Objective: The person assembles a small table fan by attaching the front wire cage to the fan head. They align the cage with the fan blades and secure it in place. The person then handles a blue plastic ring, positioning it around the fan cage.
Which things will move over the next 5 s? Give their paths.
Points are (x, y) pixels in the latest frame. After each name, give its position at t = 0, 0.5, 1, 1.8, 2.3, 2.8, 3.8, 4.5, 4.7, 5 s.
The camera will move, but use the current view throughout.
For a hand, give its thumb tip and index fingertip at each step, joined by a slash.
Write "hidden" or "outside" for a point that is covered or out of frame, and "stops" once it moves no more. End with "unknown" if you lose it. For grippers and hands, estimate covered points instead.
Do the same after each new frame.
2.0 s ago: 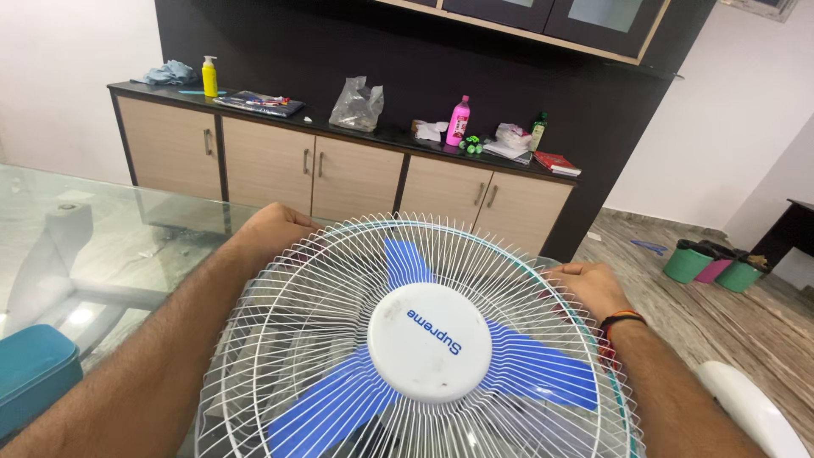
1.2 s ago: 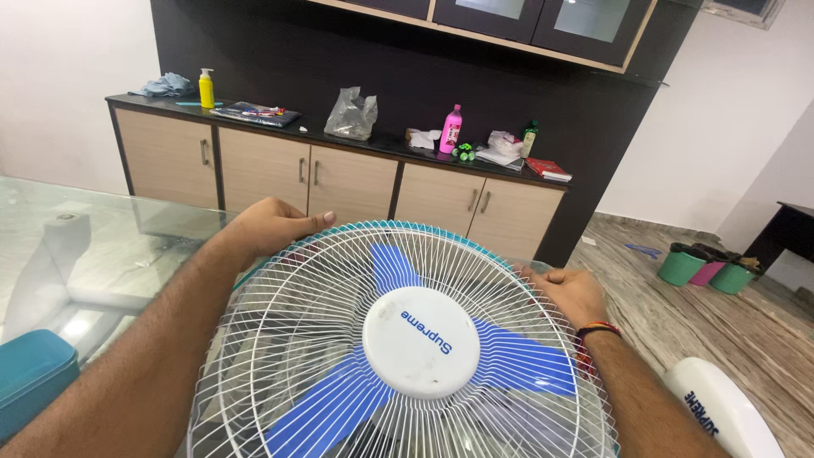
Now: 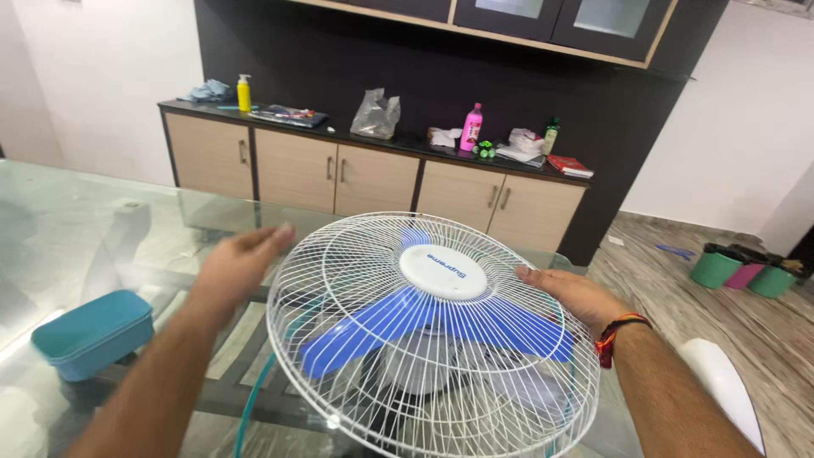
white wire front fan cage: (440, 293) (435, 309) (439, 314) (432, 308) stops
teal plastic rim ring: (413, 252) (413, 252) (413, 252) (413, 252) (391, 355) (406, 356) (382, 319) (386, 291) (389, 280) (394, 270)
white table fan with blue blades: (426, 343) (425, 369) (430, 376) stops
left hand: (287, 232)/(275, 233) (246, 294)/(273, 272) (266, 283)/(288, 287) (225, 304)/(246, 300) (208, 435)/(189, 375) (183, 451)/(189, 399) (191, 425)/(210, 394) (197, 409)/(213, 384) (191, 397)/(207, 374) (188, 370)/(202, 345)
right hand: (522, 269)/(528, 282) (555, 280)/(538, 282) (589, 291)/(573, 301) (608, 300)/(594, 303) (604, 436)/(606, 395) outside/(581, 453) outside/(616, 434) outside/(612, 430) outside/(599, 428) outside/(607, 425)

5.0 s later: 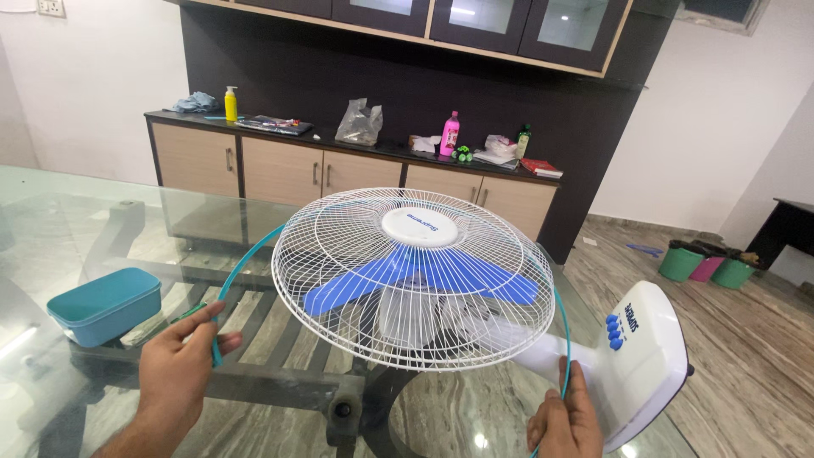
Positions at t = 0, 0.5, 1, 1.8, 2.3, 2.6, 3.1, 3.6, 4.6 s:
teal plastic rim ring: (388, 201) (405, 198) (400, 206) (407, 200) (402, 199) (401, 204) (397, 252) (456, 358) (444, 345)
left hand: (208, 324)/(218, 306) (213, 313)/(227, 297) (205, 324)/(217, 312) (201, 323)/(214, 314) (226, 322)/(242, 311) (276, 313)/(280, 297) (313, 311)/(299, 293) (308, 317)/(301, 300) (337, 313)/(329, 290)
right hand: (552, 398)/(570, 364) (565, 403)/(581, 374) (568, 405)/(586, 379) (572, 414)/(587, 381) (543, 396)/(559, 362) (524, 371)/(539, 340) (488, 344)/(517, 321) (480, 354)/(518, 330) (499, 361)/(516, 331)

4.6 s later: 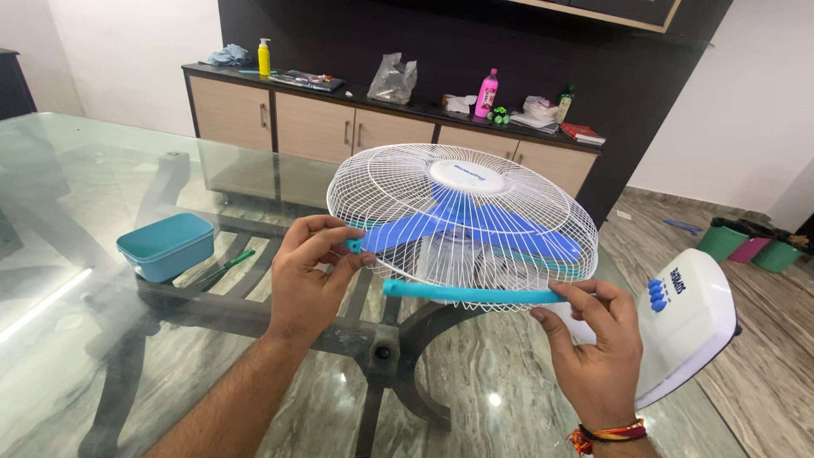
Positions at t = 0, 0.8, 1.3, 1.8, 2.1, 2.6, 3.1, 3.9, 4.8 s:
white wire front fan cage: (464, 193) (464, 193) (464, 193) (464, 193) (464, 193) (464, 193) (464, 193) (464, 193) (448, 203)
teal plastic rim ring: (477, 294) (482, 344) (497, 364) (518, 359) (566, 323) (601, 286) (612, 261) (615, 221) (606, 276)
left hand: (370, 258)/(363, 234) (312, 295)/(315, 273) (327, 315)/(330, 301) (413, 438)/(427, 419) (416, 366)/(427, 355) (408, 359)/(409, 343) (405, 324)/(399, 302) (401, 310)/(388, 282) (339, 208)/(334, 203)
right hand: (532, 314)/(552, 285) (535, 349)/(548, 331) (525, 368)/(524, 332) (514, 382)/(514, 354) (522, 363)/(530, 346) (520, 361)/(525, 345) (553, 342)/(558, 326) (549, 314)/(543, 301) (567, 364)/(562, 348)

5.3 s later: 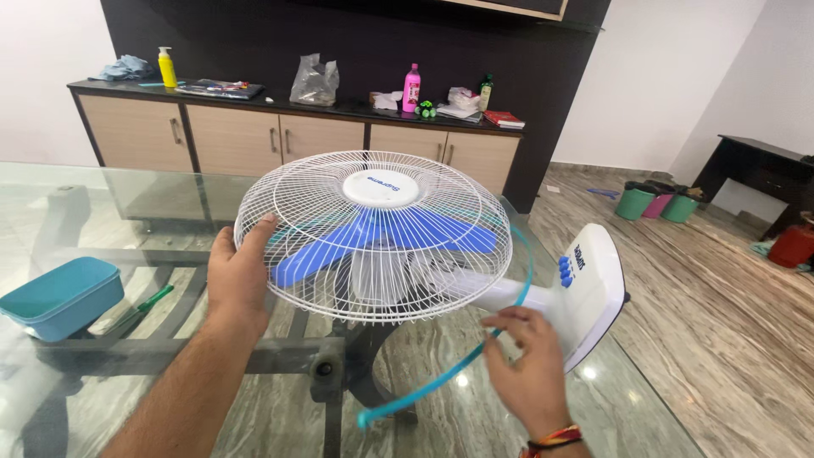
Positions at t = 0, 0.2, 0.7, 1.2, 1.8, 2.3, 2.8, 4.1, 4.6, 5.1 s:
white wire front fan cage: (378, 207) (378, 208) (398, 206) (353, 173) (37, 115) outside outside outside stops
teal plastic rim ring: (525, 248) (520, 257) (318, 214) (318, 214) (318, 214) (318, 214) (318, 214) (426, 173) (403, 133) (319, 73)
white table fan with blue blades: (379, 262) (379, 262) (379, 262) (379, 262) (379, 262) (379, 262) (379, 262) (379, 262) (382, 247) (350, 252)
left hand: (266, 220)/(259, 220) (262, 203)/(237, 220) (296, 209)/(276, 203) (222, 199)/(200, 193) outside/(15, 228) outside outside (260, 260)/(248, 251) (210, 300)/(217, 272) (202, 292)/(222, 287)
right hand: (488, 341)/(485, 322) (511, 281)/(510, 272) (498, 241)/(504, 234) (467, 201)/(492, 182) (100, 220)/(70, 168) (95, 296)/(58, 239) (202, 328)/(196, 261) (487, 310)/(503, 285) (491, 271)/(487, 252) (457, 243)/(444, 224)

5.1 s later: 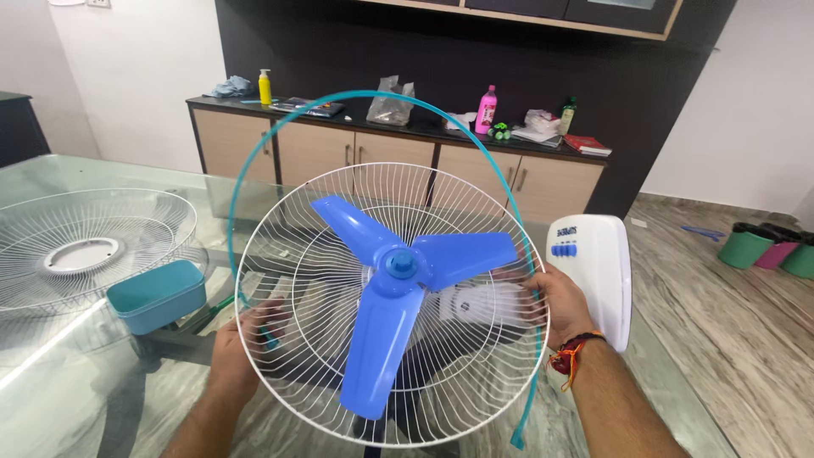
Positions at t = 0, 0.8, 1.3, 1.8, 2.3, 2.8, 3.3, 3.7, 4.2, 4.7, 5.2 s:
teal plastic rim ring: (394, 95) (416, 160) (418, 172) (423, 155) (441, 191) (423, 189) (441, 207) (426, 151) (441, 146) (439, 131) (442, 141)
white table fan with blue blades: (407, 280) (411, 268) (405, 268) (359, 251) (359, 251) (357, 262) (375, 267) (377, 262) (386, 259) stops
left hand: (261, 306)/(279, 301) (248, 311)/(261, 300) (252, 307)/(270, 302) (261, 248)/(272, 256) (269, 252)/(275, 260) (266, 251)/(276, 251) (289, 266)/(290, 273) (289, 265)/(291, 268) (288, 268)/(291, 270) (283, 272)/(289, 272) (284, 274)/(287, 275)
right hand: (527, 286)/(513, 262) (561, 302)/(561, 295) (539, 240)/(553, 229) (320, 295)/(331, 272) (314, 285)/(320, 262) (293, 317)/(290, 283) (312, 321)/(305, 297) (320, 325)/(303, 298) (315, 339)/(302, 319) (312, 345)/(298, 317) (305, 345)/(302, 331)

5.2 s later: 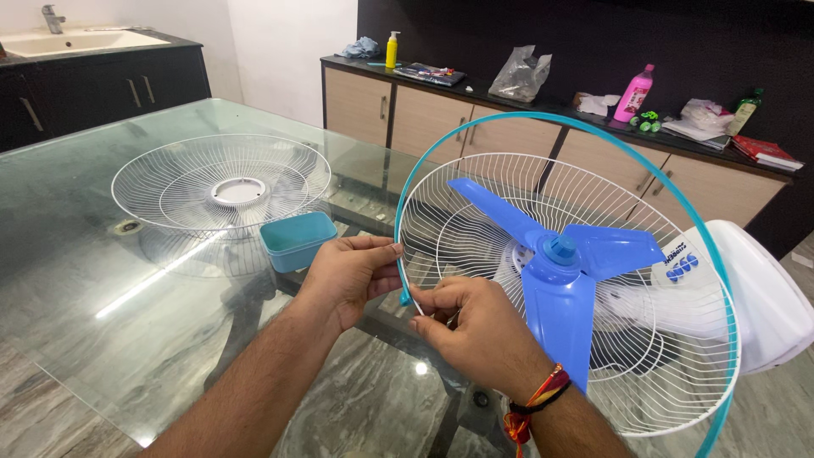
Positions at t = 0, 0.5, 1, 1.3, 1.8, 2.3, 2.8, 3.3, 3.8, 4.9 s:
teal plastic rim ring: (604, 134) (608, 138) (606, 149) (608, 164) (628, 177) (637, 191) (628, 173) (635, 181) (638, 169) (648, 182)
white table fan with blue blades: (557, 270) (559, 268) (562, 264) (567, 266) (585, 269) (590, 275) (580, 276) (582, 276) (581, 278) (569, 284)
left hand: (397, 246)/(399, 248) (397, 247)/(400, 247) (402, 247)/(402, 249) (405, 250)/(401, 233) (409, 243)/(402, 232) (407, 221)/(401, 230) (406, 226)/(403, 219) (402, 227)/(400, 225) (403, 225)/(401, 224) (405, 232)/(400, 215)
right hand: (411, 325)/(408, 308) (409, 327)/(405, 308) (411, 327)/(410, 316) (407, 331)/(409, 318) (413, 325)/(431, 326) (407, 326)/(411, 320) (407, 312)/(416, 312) (408, 317)/(405, 306) (403, 323)/(420, 329) (395, 338)/(396, 322)

